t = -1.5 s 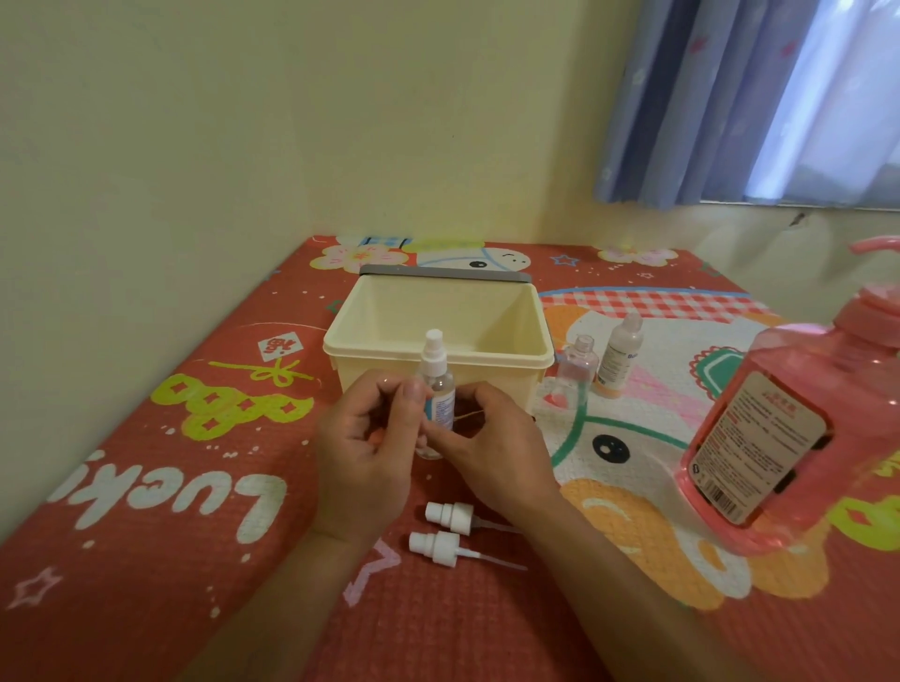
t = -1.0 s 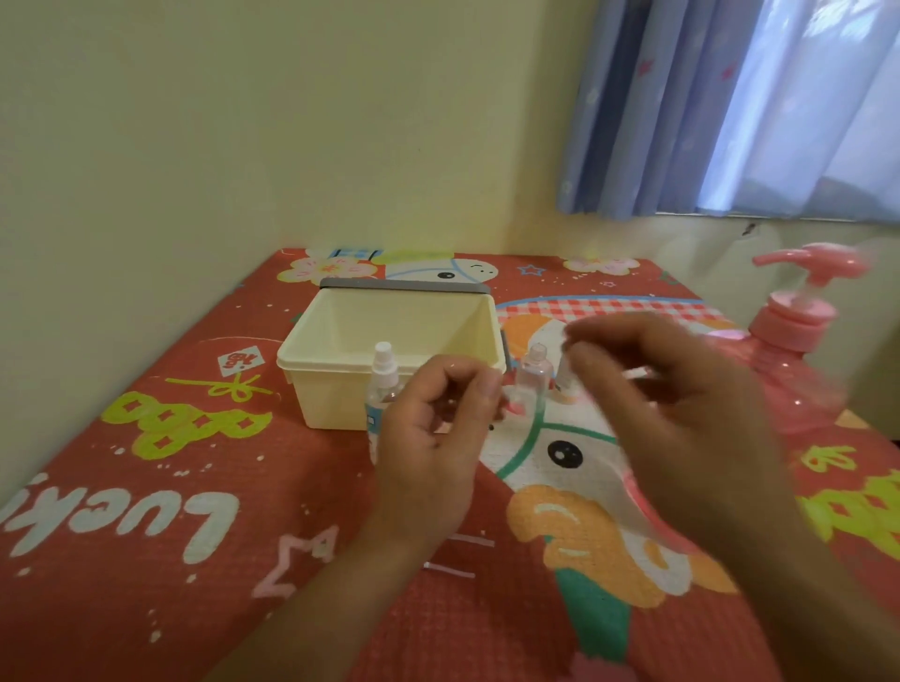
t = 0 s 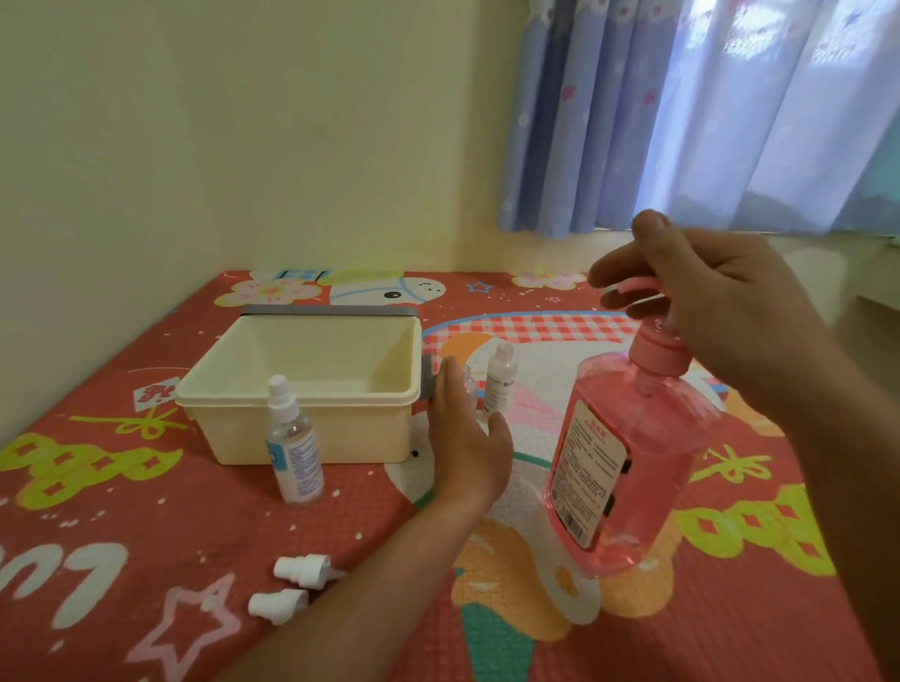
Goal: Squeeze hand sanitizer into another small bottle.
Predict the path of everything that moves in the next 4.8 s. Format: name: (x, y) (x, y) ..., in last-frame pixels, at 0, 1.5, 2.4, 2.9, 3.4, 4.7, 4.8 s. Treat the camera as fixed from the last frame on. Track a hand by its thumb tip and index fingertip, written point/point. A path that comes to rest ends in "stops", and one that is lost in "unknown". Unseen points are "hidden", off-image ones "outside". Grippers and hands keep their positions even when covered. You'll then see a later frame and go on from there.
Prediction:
small clear plastic bottle: (470, 387) (542, 345) (567, 328) stops
left hand: (494, 406)/(448, 351) (586, 361)/(561, 294) (607, 345)/(583, 283) (601, 363)/(571, 296) (599, 351)/(569, 289) (590, 362)/(562, 304) (590, 359)/(560, 299)
right hand: (646, 209)/(597, 268) (655, 205)/(597, 273) (565, 212)/(565, 304) (564, 219)/(570, 305) (561, 233)/(572, 300) (579, 265)/(592, 316) (575, 251)/(598, 302)

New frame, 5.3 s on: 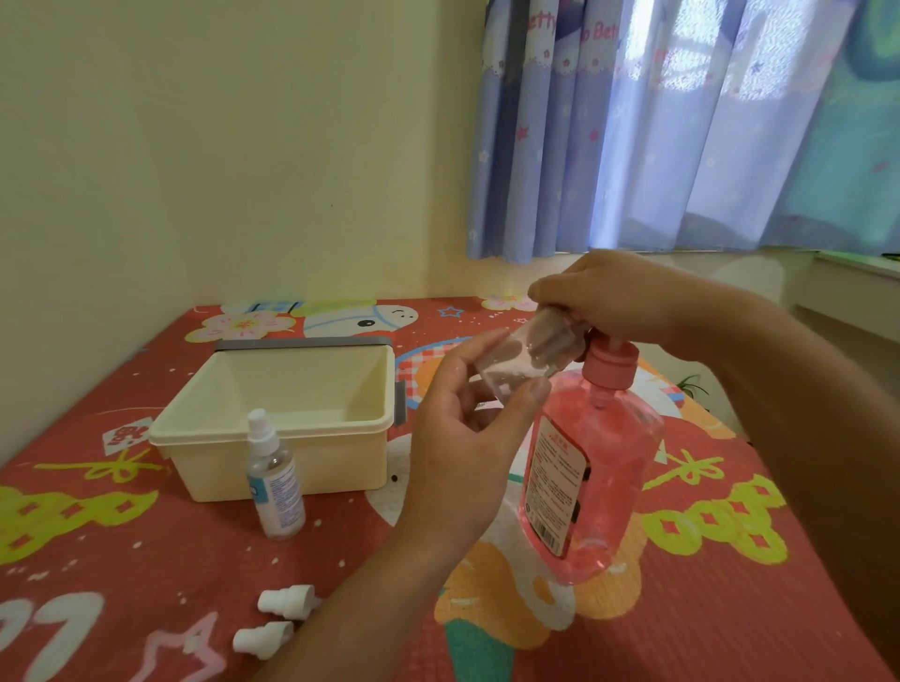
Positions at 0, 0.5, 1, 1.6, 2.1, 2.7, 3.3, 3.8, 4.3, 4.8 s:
right hand: (531, 294)/(551, 334) (531, 293)/(559, 324) (535, 292)/(554, 332) (532, 293)/(554, 331) (532, 295)/(545, 334) (532, 287)/(556, 330) (531, 291)/(550, 331) (531, 295)/(540, 336) (536, 293)/(549, 327) (506, 263)/(522, 334)

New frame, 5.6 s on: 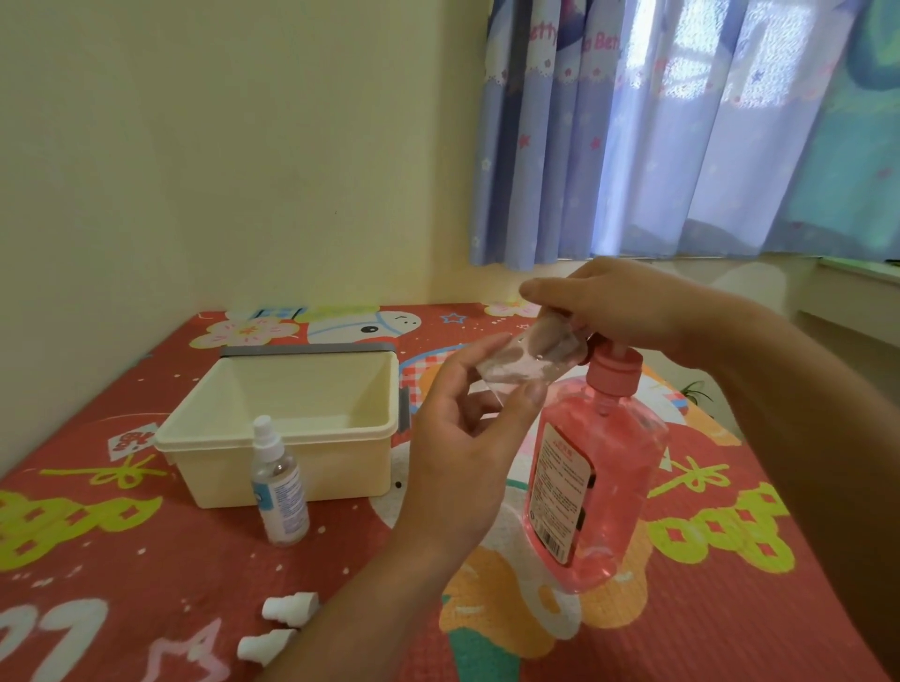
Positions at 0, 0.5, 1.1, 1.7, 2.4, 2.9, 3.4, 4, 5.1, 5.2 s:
right hand: (515, 287)/(535, 341) (522, 299)/(538, 340) (529, 304)/(541, 338) (535, 300)/(548, 345) (529, 301)/(545, 341) (532, 300)/(552, 336) stops

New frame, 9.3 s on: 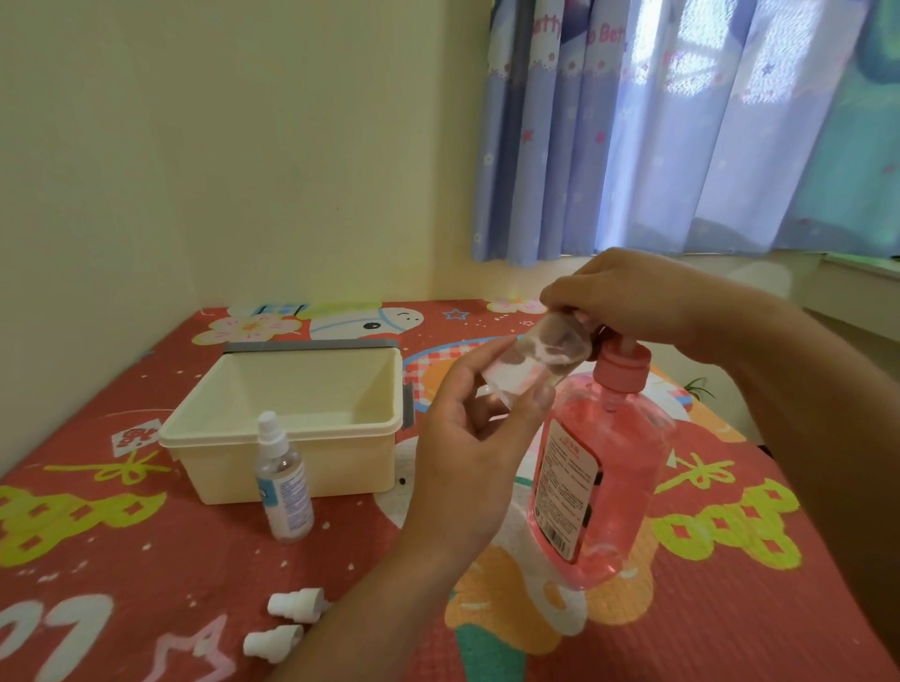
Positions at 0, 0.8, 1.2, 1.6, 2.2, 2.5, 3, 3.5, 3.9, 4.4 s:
right hand: (545, 300)/(571, 331) (542, 294)/(565, 335) (543, 286)/(562, 331) (540, 289)/(561, 334) (534, 284)/(551, 335) (529, 281)/(546, 334) (532, 277)/(549, 334) (532, 280)/(550, 333) (536, 279)/(549, 331) (535, 272)/(561, 319)

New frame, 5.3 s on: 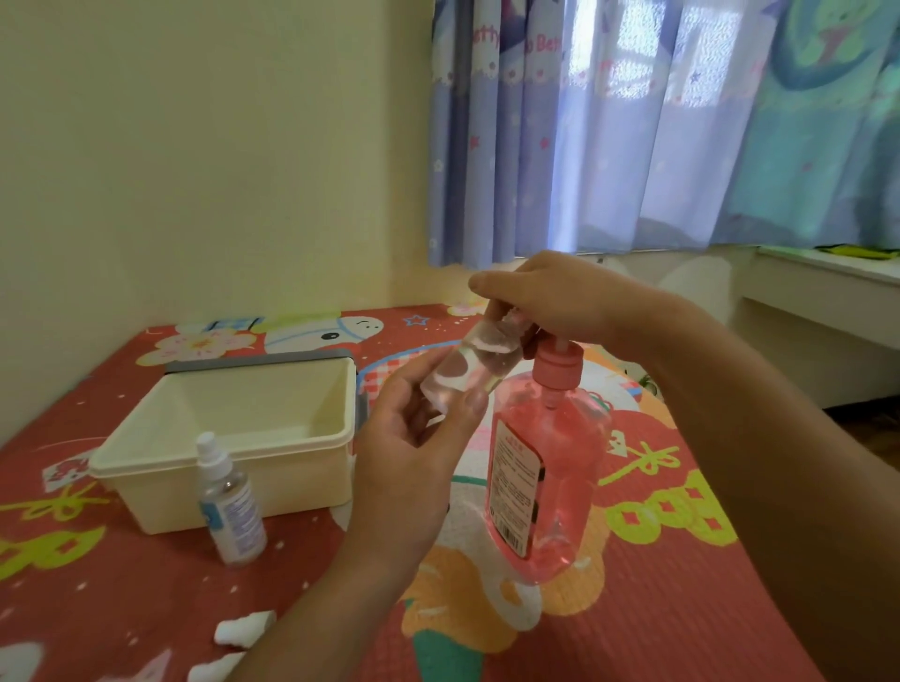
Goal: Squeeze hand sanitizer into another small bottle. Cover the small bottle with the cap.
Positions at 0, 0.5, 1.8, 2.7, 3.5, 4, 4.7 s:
small clear plastic bottle: (475, 364) (473, 367) (470, 367) (471, 367) (472, 384) (410, 409) (319, 455)
left hand: (482, 394)/(462, 349) (478, 398)/(462, 353) (480, 399)/(459, 347) (483, 398)/(462, 347) (482, 417)/(460, 366) (429, 434)/(413, 397) (338, 483)/(319, 436)
right hand: (475, 277)/(492, 326) (470, 286)/(495, 329) (483, 283)/(486, 326) (477, 287)/(492, 334) (459, 283)/(481, 345) (381, 349)/(436, 339) (291, 459)/(318, 428)

